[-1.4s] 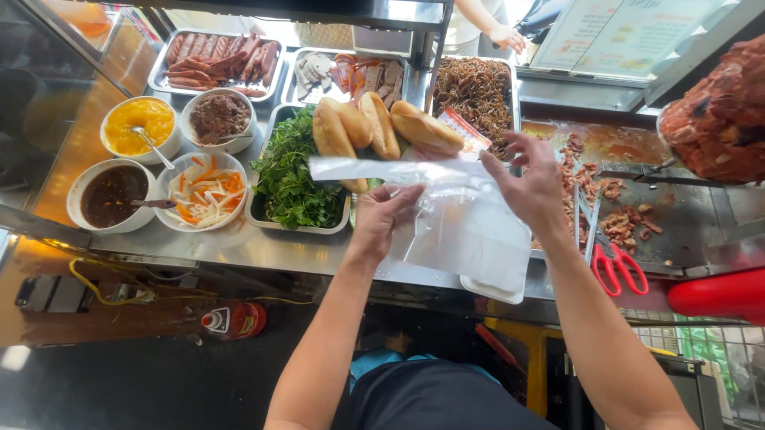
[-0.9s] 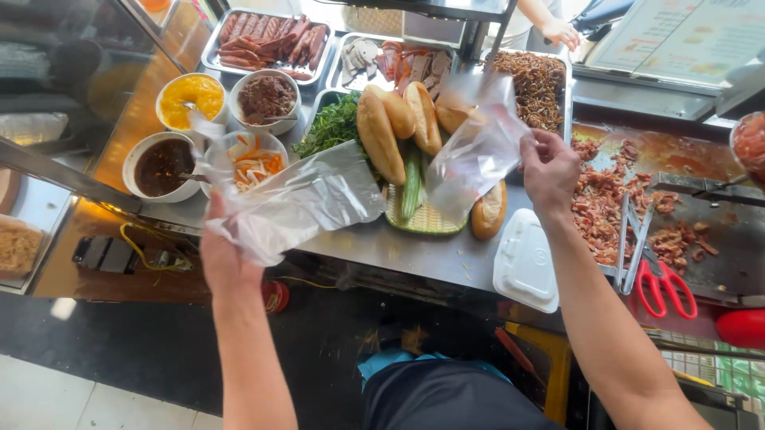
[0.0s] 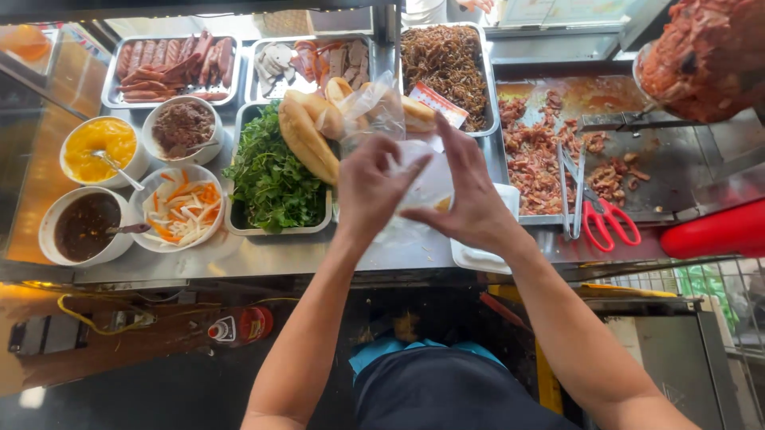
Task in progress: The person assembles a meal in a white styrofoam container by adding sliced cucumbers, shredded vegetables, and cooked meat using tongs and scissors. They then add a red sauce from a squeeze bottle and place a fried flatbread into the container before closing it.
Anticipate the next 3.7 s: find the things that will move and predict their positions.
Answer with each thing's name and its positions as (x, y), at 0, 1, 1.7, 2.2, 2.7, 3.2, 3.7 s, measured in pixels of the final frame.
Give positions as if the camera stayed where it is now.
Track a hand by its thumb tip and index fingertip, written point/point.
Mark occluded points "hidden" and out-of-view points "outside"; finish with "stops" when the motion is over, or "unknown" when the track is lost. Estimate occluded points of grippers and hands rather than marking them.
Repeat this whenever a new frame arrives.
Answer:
clear plastic carrier bag: (404, 197) (435, 173) (488, 186) (520, 170) (465, 175) (500, 178) (515, 176)
white styrofoam container: (484, 236) (515, 246) (488, 170) (534, 166) (490, 173) (525, 169) (541, 165)
left hand: (411, 158)/(393, 161) (440, 109)/(437, 106) (462, 218)/(455, 166) (456, 118)/(460, 115) (411, 121)/(418, 121) (451, 126)/(454, 125) (469, 127)/(470, 116)
right hand: (417, 193)/(435, 116) (533, 248)/(517, 242) (472, 179)/(468, 179) (743, 234)/(710, 230) outside outside outside

